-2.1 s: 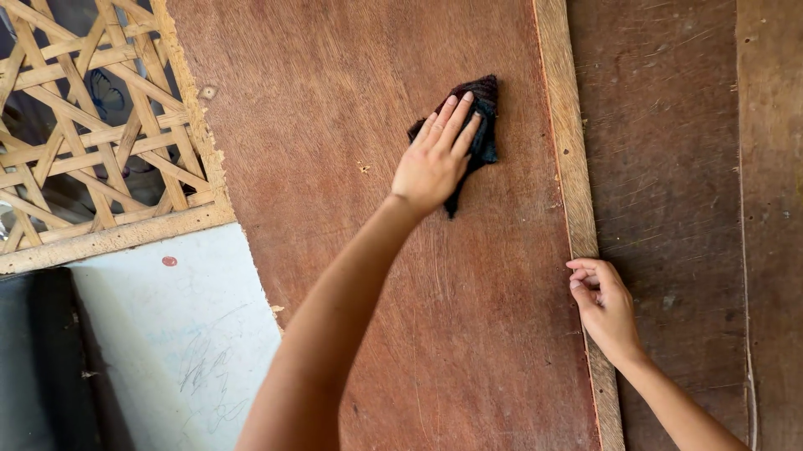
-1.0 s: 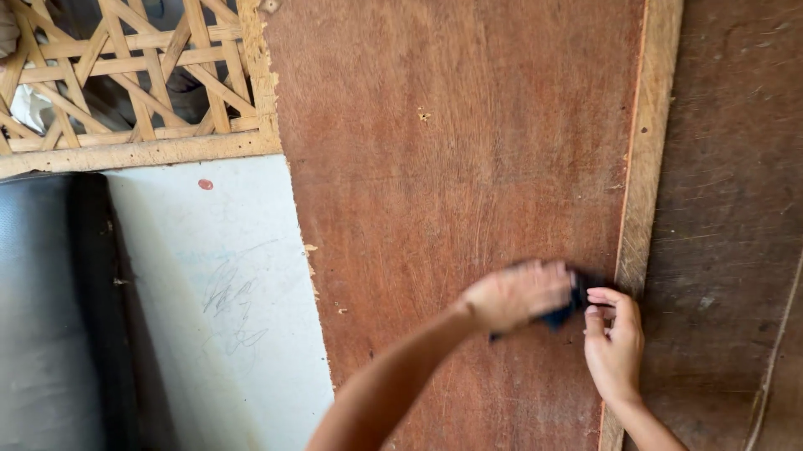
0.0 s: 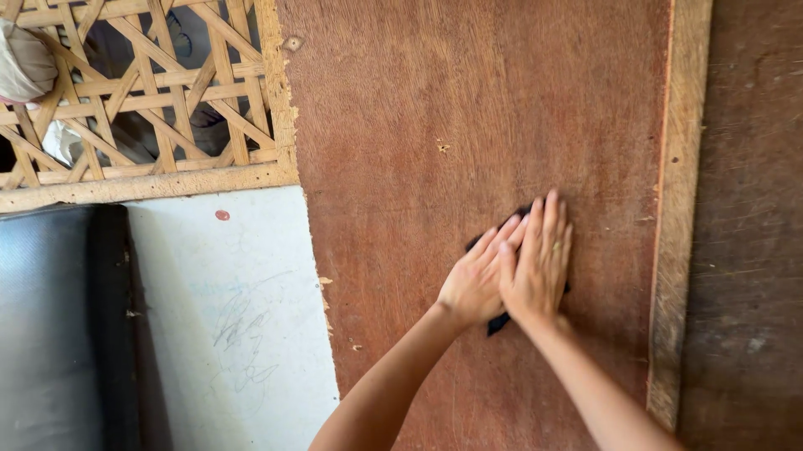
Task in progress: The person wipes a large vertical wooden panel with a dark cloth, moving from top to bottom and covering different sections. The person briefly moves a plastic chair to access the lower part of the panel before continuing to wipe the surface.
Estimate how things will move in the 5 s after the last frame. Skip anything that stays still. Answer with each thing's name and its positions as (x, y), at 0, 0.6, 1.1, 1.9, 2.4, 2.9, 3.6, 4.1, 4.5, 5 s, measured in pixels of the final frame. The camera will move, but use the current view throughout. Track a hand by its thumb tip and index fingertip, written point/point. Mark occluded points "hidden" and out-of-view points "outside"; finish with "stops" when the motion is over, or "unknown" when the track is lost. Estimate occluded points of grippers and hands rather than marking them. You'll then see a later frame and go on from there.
dark cloth: (512, 266) (493, 261) (454, 268) (423, 356) (422, 360) (423, 324) (416, 333) (450, 368) outside (417, 401)
left hand: (517, 279)/(532, 232) (507, 289)/(508, 227) (453, 323)/(448, 261) (330, 397)/(317, 370) (352, 436)/(350, 408) outside/(345, 435) outside outside/(392, 450) outside outside
right hand: (507, 237)/(542, 198) (493, 244)/(509, 201) (436, 266)/(468, 223) (405, 383)/(371, 361) (397, 365)/(370, 341) (385, 332)/(386, 292) (389, 336)/(385, 308) (424, 386)/(414, 359) outside (399, 403)/(369, 391)

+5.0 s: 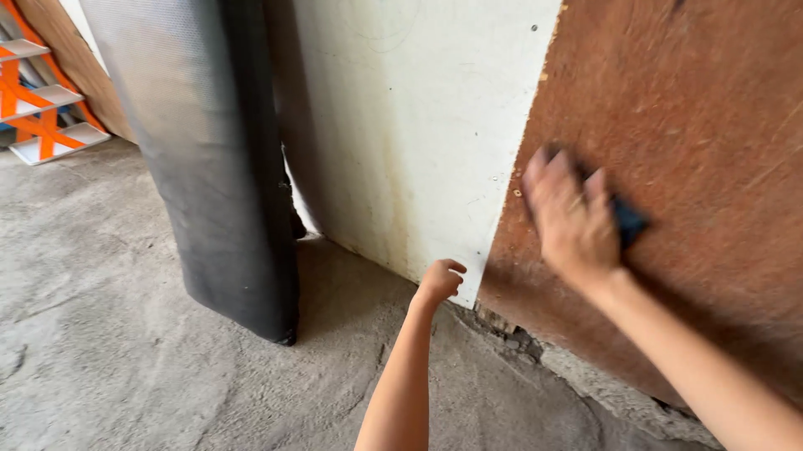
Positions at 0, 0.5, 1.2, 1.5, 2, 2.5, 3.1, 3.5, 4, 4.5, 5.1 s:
dark cloth: (590, 210) (576, 245) (553, 244) (531, 329) (595, 276) (586, 278) (569, 353) (647, 372) (718, 371) (626, 401) (658, 371)
left hand: (455, 279)/(464, 270) (454, 285)/(466, 278) (454, 292)/(462, 283) (459, 300)/(465, 294) (450, 310)/(462, 314) (459, 324)/(466, 321) (490, 359)/(495, 355) (527, 384)/(531, 381) (551, 406)/(553, 400) (540, 391)/(537, 387) (578, 382)/(577, 373)
right hand: (559, 205)/(536, 178) (539, 258)/(522, 229) (524, 257)/(499, 234) (519, 332)/(487, 314) (551, 282)/(536, 255) (571, 275)/(539, 257) (558, 368)/(523, 351) (610, 374)/(587, 348) (714, 363)/(671, 339) (620, 414)/(584, 386) (624, 376)/(609, 349)

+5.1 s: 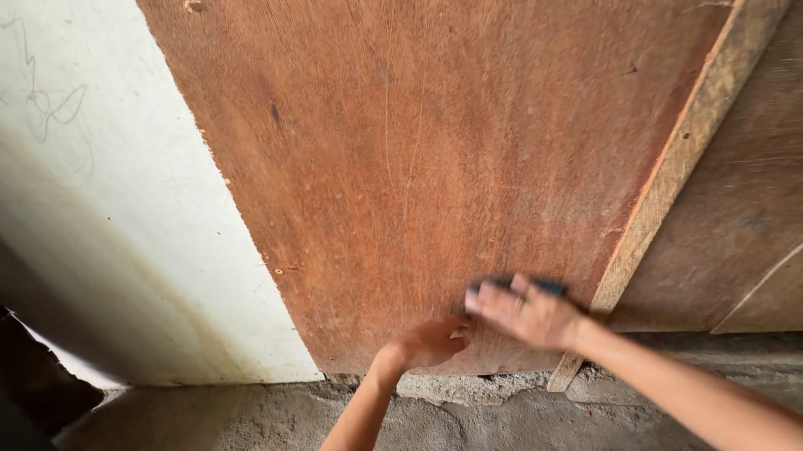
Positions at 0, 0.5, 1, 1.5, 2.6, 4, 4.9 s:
dark cloth: (517, 292) (537, 185) (461, 256) (390, 278) hidden hidden hidden
left hand: (468, 340)/(471, 328) (434, 331)/(436, 317) (419, 321)/(417, 308) (355, 281)/(368, 279) unknown
right hand: (499, 311)/(471, 298) (500, 211)/(474, 188) (454, 283)/(421, 281) (393, 240)/(375, 211) unknown

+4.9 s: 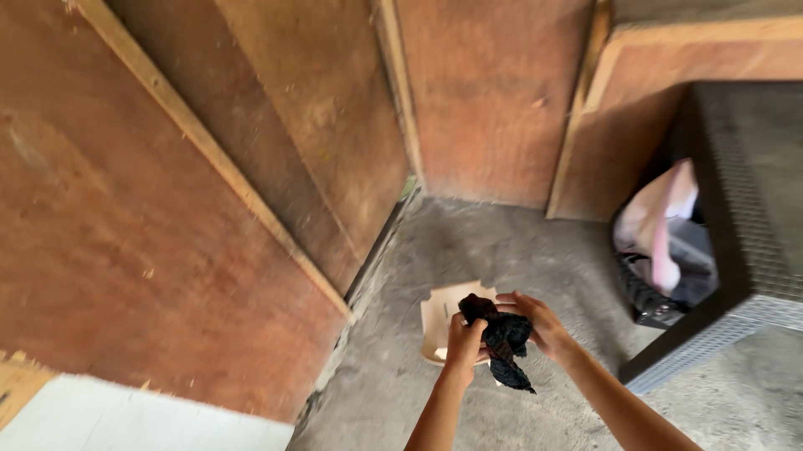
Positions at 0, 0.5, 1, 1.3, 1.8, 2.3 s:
dark cloth: (501, 337) (549, 341) outside outside outside outside
left hand: (484, 322)/(476, 314) (541, 316)/(540, 304) outside outside outside outside
right hand: (515, 299)/(498, 303) (560, 327)/(559, 306) outside outside outside outside

